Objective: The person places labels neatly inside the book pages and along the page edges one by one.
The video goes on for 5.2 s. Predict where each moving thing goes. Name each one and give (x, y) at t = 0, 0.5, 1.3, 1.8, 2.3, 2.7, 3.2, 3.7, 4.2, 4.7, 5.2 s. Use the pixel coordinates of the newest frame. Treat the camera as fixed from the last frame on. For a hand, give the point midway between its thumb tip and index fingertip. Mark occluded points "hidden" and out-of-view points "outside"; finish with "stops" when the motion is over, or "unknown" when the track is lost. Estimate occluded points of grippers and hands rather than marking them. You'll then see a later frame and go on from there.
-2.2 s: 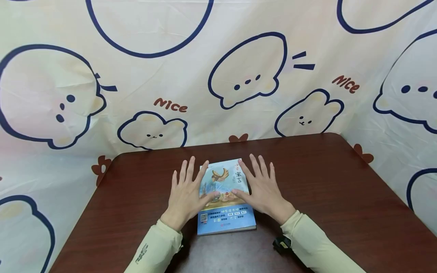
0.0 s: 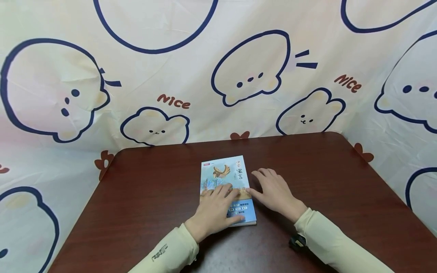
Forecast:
blue-covered paperback book: (226, 190) (226, 190) (226, 191) (227, 191) (227, 191) (225, 192) (225, 192) (219, 192) (212, 191) (207, 191) (204, 192)
left hand: (238, 205) (238, 213) (237, 198) (234, 196) (227, 193) (210, 189) (210, 194) (190, 191) (181, 191) (189, 201) (189, 205)
right hand: (245, 182) (248, 183) (250, 184) (248, 198) stops

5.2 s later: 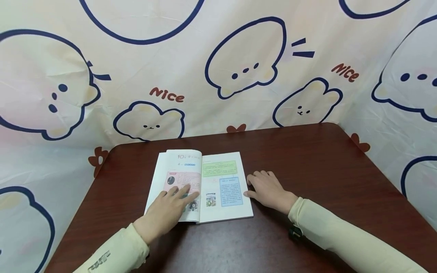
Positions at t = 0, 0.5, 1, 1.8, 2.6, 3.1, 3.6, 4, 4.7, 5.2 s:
left hand: (185, 199) (199, 184) (198, 172) (204, 186) (203, 191) unknown
right hand: (243, 190) (243, 190) (243, 190) (243, 190) (243, 190) (243, 189) (246, 186) (251, 179) (263, 177) (264, 181)

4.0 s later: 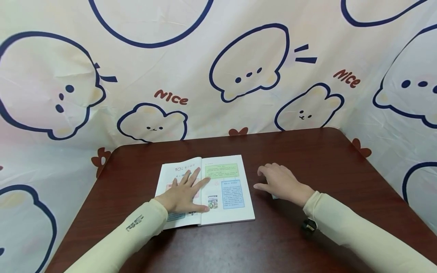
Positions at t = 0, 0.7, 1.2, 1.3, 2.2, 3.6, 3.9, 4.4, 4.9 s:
right hand: (253, 182) (265, 180) (266, 184) (266, 184) (268, 192) (269, 188) (269, 185) (271, 185) (265, 184)

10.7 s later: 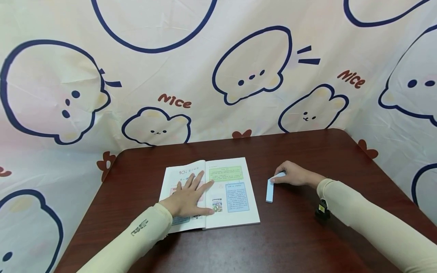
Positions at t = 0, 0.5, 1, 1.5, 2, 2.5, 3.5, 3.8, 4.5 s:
single light blue sticky label: (279, 175) (278, 174) (278, 173) (277, 173) (278, 174) (278, 173) (276, 171) (277, 169) (278, 166)

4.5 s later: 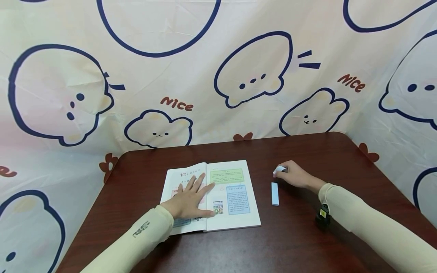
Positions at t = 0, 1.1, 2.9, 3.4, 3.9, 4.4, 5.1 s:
single light blue sticky label: (279, 169) (277, 164) (267, 169) (267, 169) (263, 169) (257, 173) (251, 173)
right hand: (270, 176) (275, 169) (262, 167) (261, 168) (257, 169) (252, 173) (246, 173)

